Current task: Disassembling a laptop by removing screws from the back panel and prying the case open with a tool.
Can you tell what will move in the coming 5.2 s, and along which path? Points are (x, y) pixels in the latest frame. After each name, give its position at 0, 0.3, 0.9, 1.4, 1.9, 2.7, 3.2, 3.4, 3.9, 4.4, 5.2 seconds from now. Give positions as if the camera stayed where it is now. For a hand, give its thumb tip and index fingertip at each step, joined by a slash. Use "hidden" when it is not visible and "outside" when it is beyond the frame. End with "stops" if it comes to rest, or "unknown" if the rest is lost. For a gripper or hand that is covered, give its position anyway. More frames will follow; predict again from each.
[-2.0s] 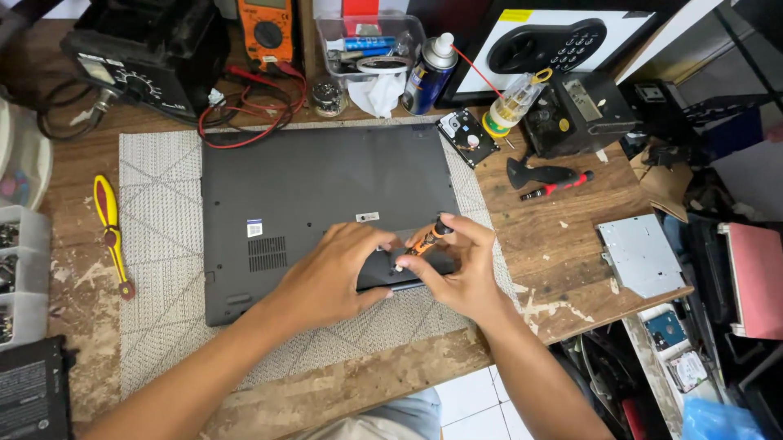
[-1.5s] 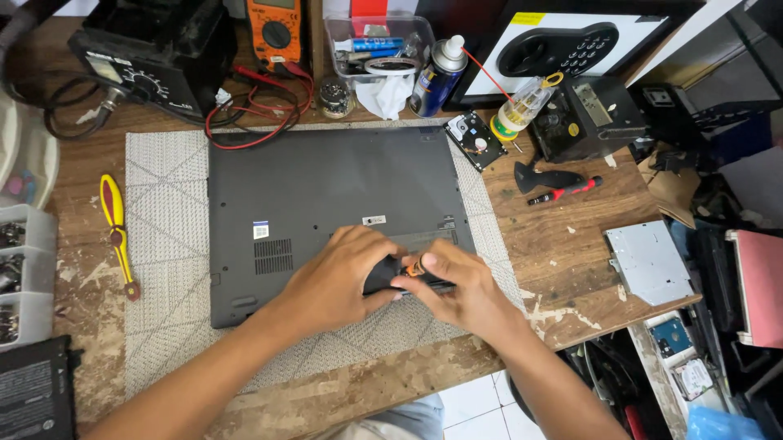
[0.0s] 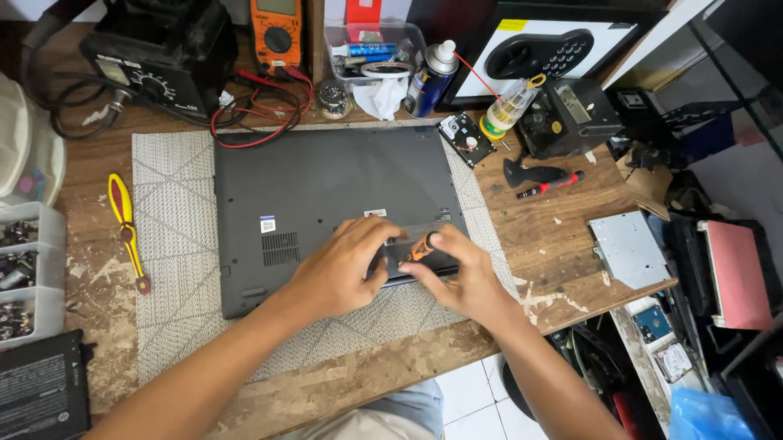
orange and black precision screwdriver: (420, 251) (418, 249) (418, 247) (424, 243) (411, 254) (421, 246) (421, 252) (460, 232) (511, 230) (521, 241) (495, 248)
left hand: (378, 263)/(402, 238) (384, 268)/(403, 238) (386, 269)/(401, 231) (386, 268)/(403, 235) (385, 269)/(399, 243) (382, 269)/(399, 236) (385, 265)/(400, 240) (388, 270)/(403, 246) (444, 252)/(437, 252) (476, 243)/(485, 242) (468, 233)/(500, 210)
right hand: (415, 270)/(430, 234) (411, 268)/(430, 224) (407, 272)/(425, 218) (413, 263)/(439, 225) (410, 273)/(416, 231) (411, 267)/(435, 227) (411, 268)/(422, 227) (440, 251)/(502, 197) (490, 240)/(566, 207) (500, 246)/(564, 222) (481, 259)/(510, 234)

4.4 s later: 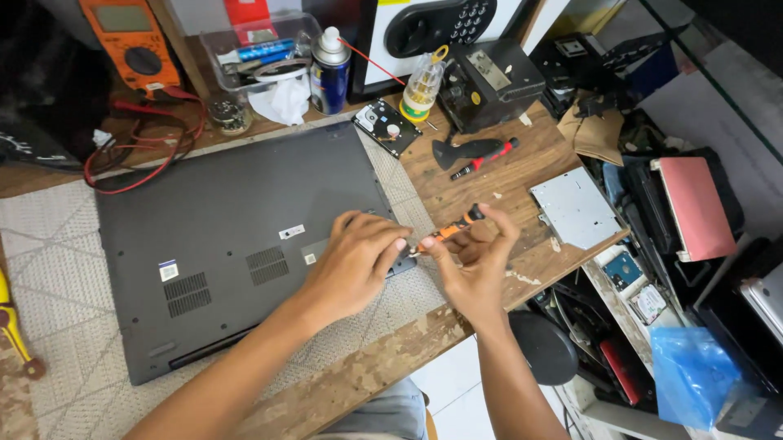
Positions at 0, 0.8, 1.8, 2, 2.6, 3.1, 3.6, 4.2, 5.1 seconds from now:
orange and black precision screwdriver: (447, 232) (413, 249) (421, 242) (421, 243) (419, 244) (421, 245) (424, 241) stops
left hand: (400, 244)/(413, 239) (380, 239)/(409, 208) (430, 247)/(445, 223) (432, 249)/(441, 230) (443, 244)/(449, 230) (448, 251)/(448, 231) (448, 252)/(450, 230) (430, 244)/(435, 229) (422, 249)/(430, 241)
right hand: (427, 241)/(485, 204) (405, 261)/(422, 232) (406, 257)/(450, 213) (415, 258)/(425, 242) (407, 256)/(415, 257) (415, 255)/(420, 250) (411, 262)/(408, 250) (413, 255)/(405, 242) (404, 262)/(403, 245)

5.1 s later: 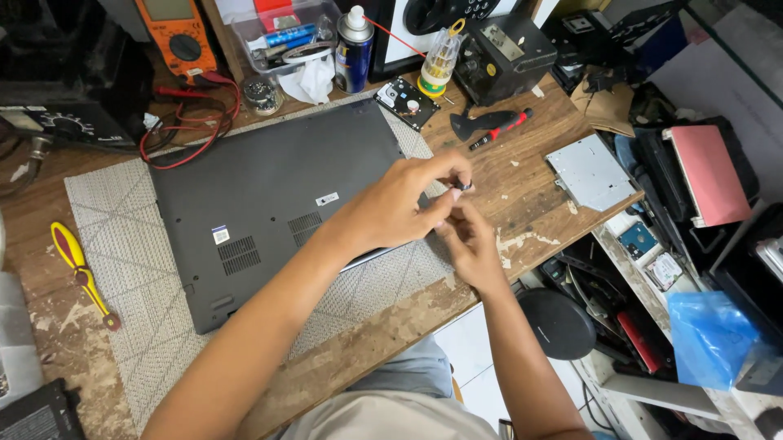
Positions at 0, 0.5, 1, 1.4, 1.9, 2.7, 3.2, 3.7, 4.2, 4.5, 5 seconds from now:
orange and black precision screwdriver: (454, 193) (452, 195) (456, 194) (457, 194) (455, 199) (450, 203) (441, 204) (494, 169) (484, 174) (472, 172) (443, 131)
left hand: (458, 197)/(466, 187) (458, 203)/(467, 191) (462, 201)/(472, 183) (462, 202)/(472, 185) (469, 209)/(470, 189) (464, 194)/(467, 194) (467, 198)/(460, 193) (436, 188)/(424, 191) (428, 196)/(425, 202) (439, 198)/(430, 190) (274, 194)/(256, 169)
right hand: (434, 223)/(434, 206) (439, 221)/(431, 205) (450, 215)/(432, 208) (450, 218)/(437, 200) (450, 221)/(439, 207) (453, 226)/(447, 227) (439, 222)/(444, 204) (485, 183)/(483, 169) (474, 184)/(475, 171) (454, 188)/(458, 173) (435, 137)/(429, 152)

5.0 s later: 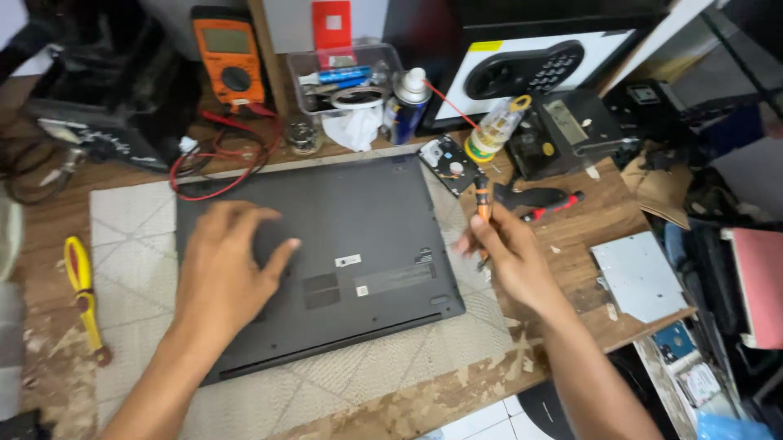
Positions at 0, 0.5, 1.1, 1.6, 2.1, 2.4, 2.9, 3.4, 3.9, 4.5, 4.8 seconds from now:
orange and black precision screwdriver: (483, 214) (452, 192) (463, 195) (448, 205) (438, 227) (430, 218) (438, 227) (432, 235) (430, 249) (437, 240) (435, 244)
dark gray laptop: (316, 258) (315, 262) (317, 260) (298, 310) (282, 338) stops
left hand: (291, 247)/(277, 219) (228, 233)/(195, 206) (215, 219)/(193, 186) (191, 230)/(170, 204) (186, 229)/(155, 237) (328, 263)/(329, 247) (406, 233)/(421, 231) (405, 235)/(421, 225) (421, 248)/(445, 218) (445, 241)/(446, 235) (441, 243)/(459, 236)
right hand: (474, 219)/(464, 232) (442, 192)/(436, 204) (455, 192)/(443, 195) (441, 205)/(432, 220) (423, 229)/(425, 252) (408, 234)/(406, 223) (428, 245)/(449, 187) (417, 253)/(441, 208) (429, 259)/(434, 233) (416, 256)/(418, 243) (428, 251)/(413, 259)

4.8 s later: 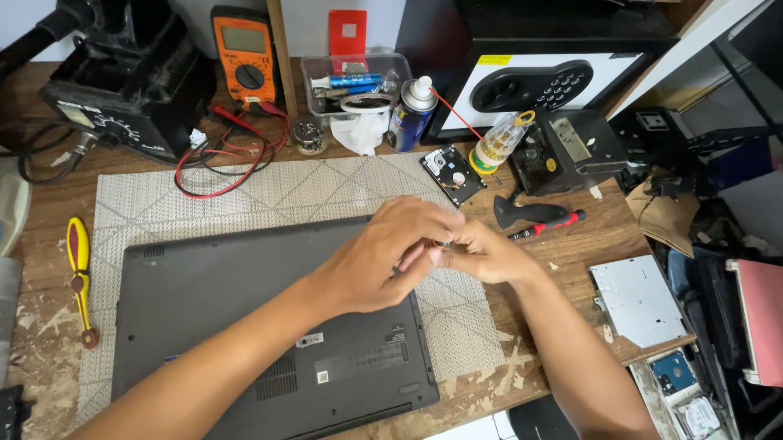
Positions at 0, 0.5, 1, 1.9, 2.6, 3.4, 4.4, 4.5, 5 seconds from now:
left hand: (435, 250)/(453, 244) (450, 259)/(449, 237) (445, 254)/(451, 231) (442, 253)/(440, 240) (441, 254)/(452, 239) (443, 261)/(442, 232) (427, 252)/(452, 243) (436, 256)/(458, 250) (434, 249)/(450, 237)
right hand: (423, 258)/(407, 264) (418, 268)/(413, 264) (413, 266)/(403, 257) (417, 265)/(412, 253) (424, 266)/(415, 262) (421, 260)/(412, 252) (422, 269)/(406, 254) (444, 265)/(425, 252) (433, 267)/(413, 248)

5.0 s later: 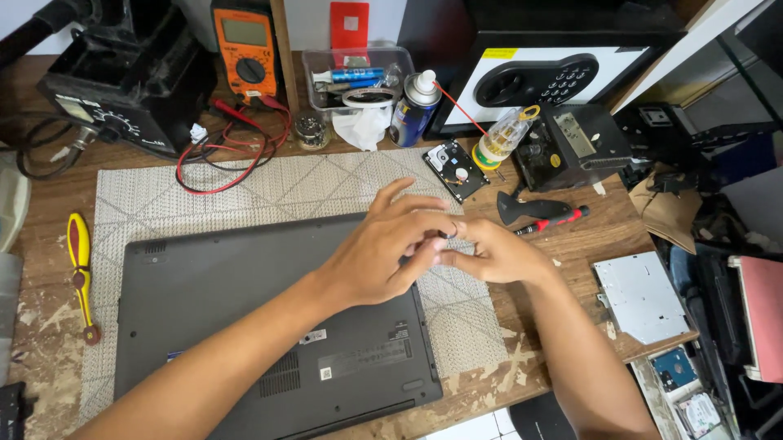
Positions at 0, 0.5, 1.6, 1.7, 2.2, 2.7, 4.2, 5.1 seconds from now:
orange and black precision screwdriver: (436, 241) (438, 241) (431, 241) (426, 239) (425, 238) (425, 244) (451, 213) (443, 206)
left hand: (440, 245)/(456, 233) (451, 250)/(462, 232) (444, 252)/(446, 235) (437, 243)/(445, 231) (433, 246)/(438, 231) (431, 253)/(441, 239) (406, 252)/(409, 234) (392, 245)/(381, 241)
right hand: (438, 263)/(418, 244) (432, 268)/(418, 246) (430, 255)/(413, 215) (429, 258)/(427, 240) (418, 262)/(409, 253) (421, 269)/(407, 255) (448, 226)/(442, 207) (433, 215)/(435, 201)

